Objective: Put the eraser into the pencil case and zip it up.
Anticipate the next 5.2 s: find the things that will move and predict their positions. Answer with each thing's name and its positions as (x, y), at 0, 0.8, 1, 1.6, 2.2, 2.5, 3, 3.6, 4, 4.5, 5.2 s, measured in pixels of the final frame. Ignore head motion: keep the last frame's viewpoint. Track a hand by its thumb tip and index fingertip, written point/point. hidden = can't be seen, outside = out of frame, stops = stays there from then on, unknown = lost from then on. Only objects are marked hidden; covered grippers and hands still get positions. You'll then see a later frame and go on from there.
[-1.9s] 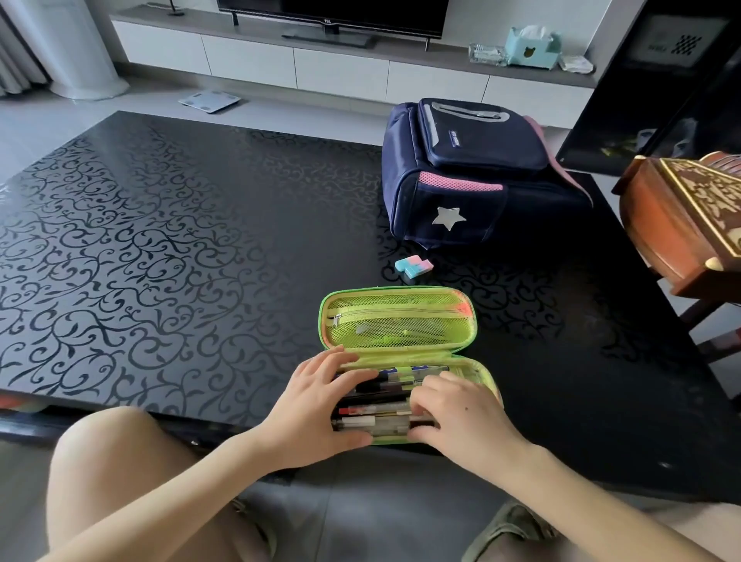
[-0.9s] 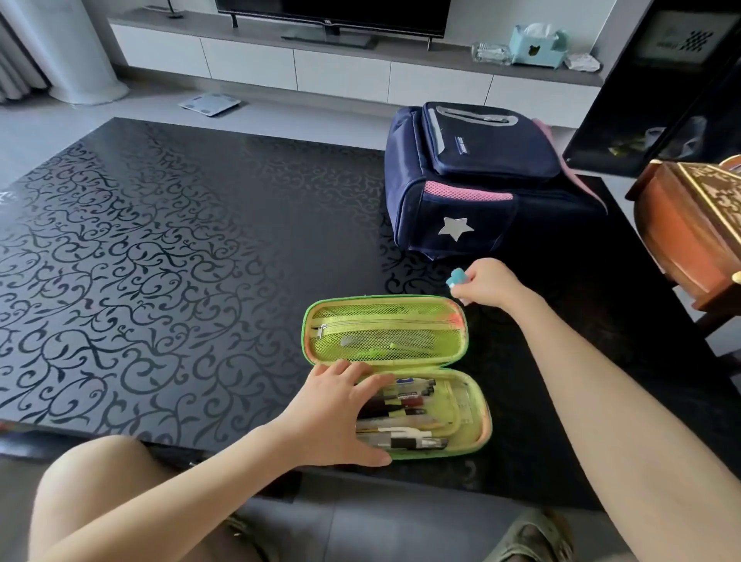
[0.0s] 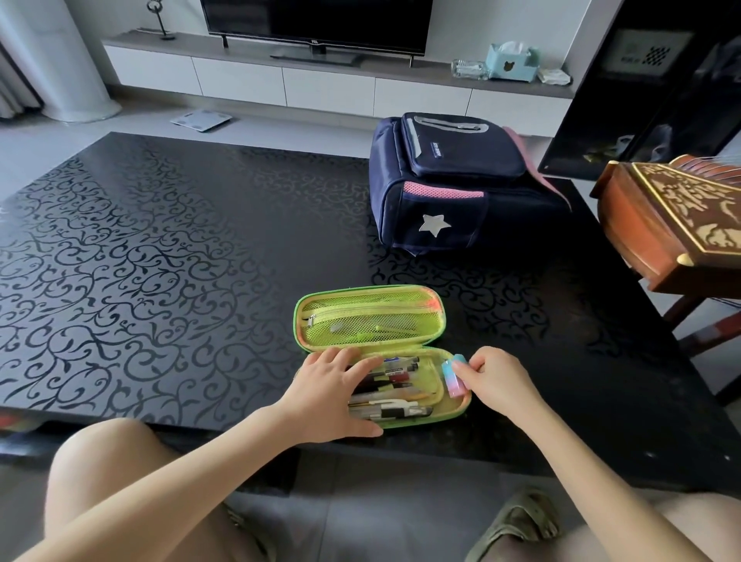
pink and blue erasers: (454, 375) (438, 381) (443, 376) (443, 376) hidden hidden hidden hidden hidden hidden hidden
green panda pencil case: (377, 355) (375, 358) (376, 357) (382, 344) (376, 366) (381, 365) (380, 368) (379, 371) (381, 373) (387, 373) (378, 391)
left hand: (382, 428)/(382, 349) (337, 324)/(329, 310) (309, 288)/(302, 296) (324, 293)/(337, 280) (343, 402)/(355, 353) (331, 348)/(341, 334) (324, 325)/(319, 344) (286, 409)/(279, 425) (354, 405)/(353, 434) (331, 408)/(376, 322) (314, 411)/(367, 339)
right hand: (454, 358)/(471, 383) (429, 357)/(453, 381) (464, 314)/(471, 337) (455, 301)/(451, 296) (396, 410)/(423, 361) (364, 405)/(377, 336) (368, 407)/(377, 338) (365, 405)/(379, 344) (379, 416)/(375, 344) (339, 417)/(354, 440) (458, 363)/(471, 373)

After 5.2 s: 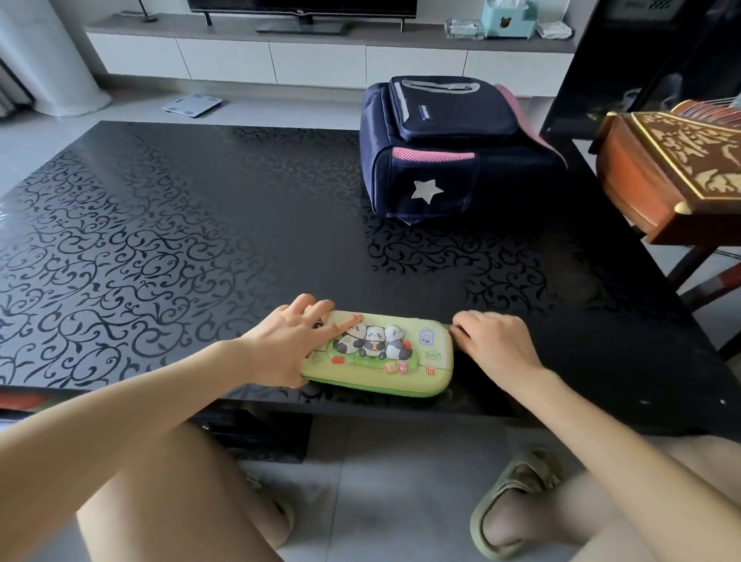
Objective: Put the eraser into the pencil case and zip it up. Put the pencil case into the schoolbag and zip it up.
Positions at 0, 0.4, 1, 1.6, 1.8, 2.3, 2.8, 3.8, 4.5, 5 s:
green panda pencil case: (373, 353) (385, 338) (604, 279) (602, 280) (611, 279) (613, 279) (613, 279) (613, 279) (613, 279) (609, 270)
navy and pink schoolbag: (455, 151) (455, 151) (455, 151) (417, 166) (386, 193) (368, 217) (385, 239) (405, 243) (402, 247) (397, 242)
left hand: (314, 377)/(361, 305) (334, 354)/(387, 289) (482, 200)/(506, 164) (387, 206)/(403, 177) (318, 202)/(338, 182) (329, 218)/(292, 186) (317, 222)/(299, 191) (330, 248)/(319, 223) (288, 186)/(282, 209) (394, 224)/(384, 192)
right hand: (453, 324)/(466, 334) (385, 381)/(385, 302) (570, 304)/(618, 270) (568, 304)/(613, 268) (571, 296)/(621, 271) (453, 214)/(469, 187) (479, 189)/(477, 188) (335, 200)/(337, 195) (408, 211)/(418, 221) (562, 302)/(626, 270)

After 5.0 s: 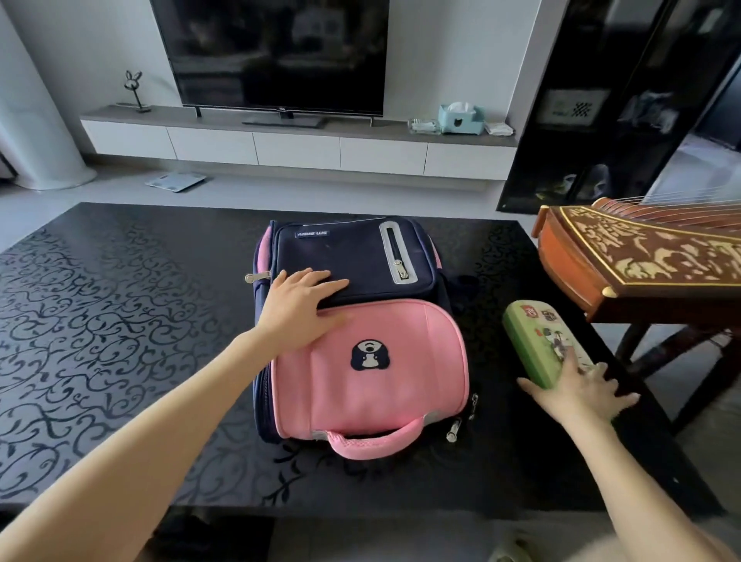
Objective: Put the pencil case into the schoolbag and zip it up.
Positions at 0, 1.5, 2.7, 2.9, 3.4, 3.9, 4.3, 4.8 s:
green panda pencil case: (556, 349) (388, 288) hidden hidden hidden hidden hidden hidden
navy and pink schoolbag: (360, 324) (356, 319) (356, 320) (355, 321) (354, 323) (359, 326) (365, 335) (356, 344)
left hand: (352, 313)/(346, 280) (412, 252)/(399, 255) (254, 286)/(268, 269) (257, 270)/(261, 277) (270, 301)/(267, 312) (252, 291)/(257, 295) (240, 299)/(288, 283) (286, 315)/(313, 290)
right hand: (518, 380)/(572, 348) (395, 315)/(422, 275) (357, 288)/(377, 262) (320, 297)/(332, 276) (321, 310)/(299, 289) (293, 304)/(290, 307) (316, 329)/(320, 341) (436, 300)/(446, 321)

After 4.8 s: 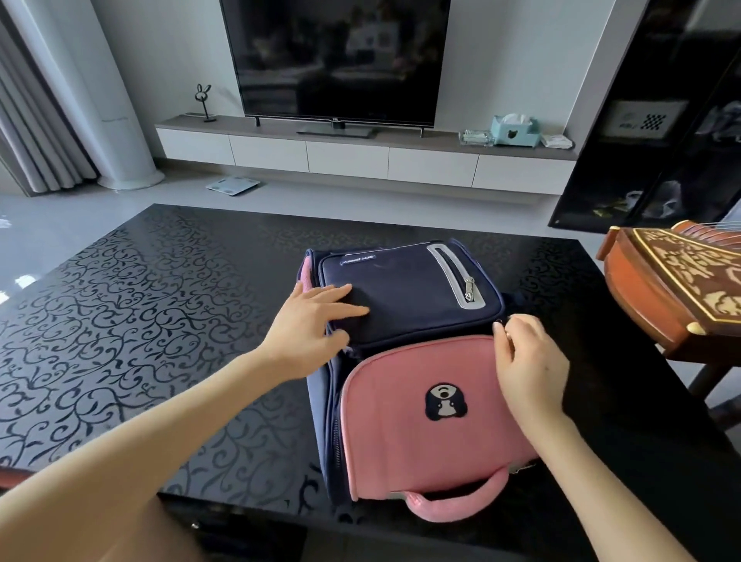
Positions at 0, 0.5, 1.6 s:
navy and pink schoolbag: (417, 365) (414, 385) (586, 251)
left hand: (347, 328)/(371, 304) (418, 354)/(417, 341) (516, 173)/(501, 194)
right hand: (499, 324)/(508, 347) (511, 307)/(521, 319) (674, 252)/(692, 222)

